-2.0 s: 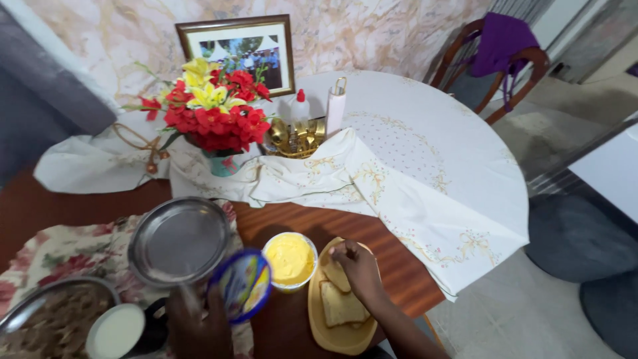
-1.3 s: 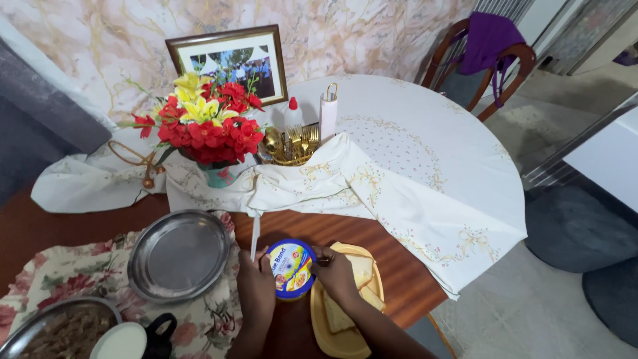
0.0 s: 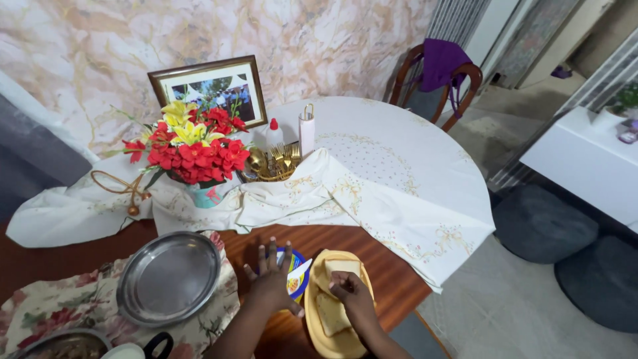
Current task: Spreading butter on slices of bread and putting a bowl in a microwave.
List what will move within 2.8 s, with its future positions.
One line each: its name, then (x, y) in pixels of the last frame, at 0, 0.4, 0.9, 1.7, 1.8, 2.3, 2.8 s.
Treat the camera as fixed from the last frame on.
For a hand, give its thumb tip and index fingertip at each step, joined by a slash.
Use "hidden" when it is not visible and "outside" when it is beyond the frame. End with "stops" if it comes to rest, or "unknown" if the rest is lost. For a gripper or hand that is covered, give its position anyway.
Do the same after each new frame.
blue margarine tub lid: (286, 273) (277, 271) outside hidden hidden hidden hidden
yellow margarine tub: (291, 285) (282, 287) outside hidden hidden hidden hidden
butter knife: (298, 271) (287, 266) outside hidden hidden hidden hidden
left hand: (300, 316)/(287, 242) (297, 303)/(275, 241) outside unknown
right hand: (333, 285)/(334, 277) (336, 295)/(334, 287) (268, 325)/(262, 330) outside outside unknown

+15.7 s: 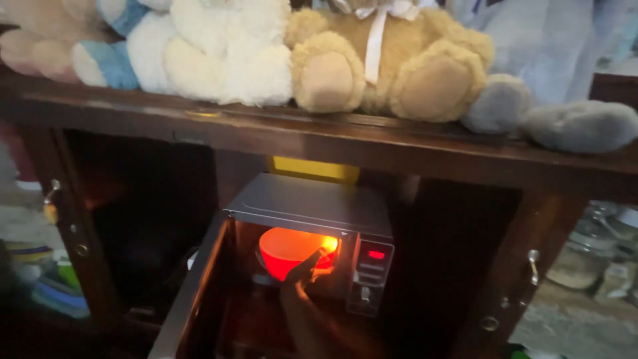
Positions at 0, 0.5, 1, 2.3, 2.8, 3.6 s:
microwave door: (189, 294) hidden hidden (293, 193) stops
red bowl: (295, 253) (323, 213) stops
right hand: (297, 241)/(288, 244) (327, 246)/(321, 262) (376, 278)/(377, 282) (363, 252)/(392, 248) (374, 241)/(406, 242) (384, 244)/(413, 247)

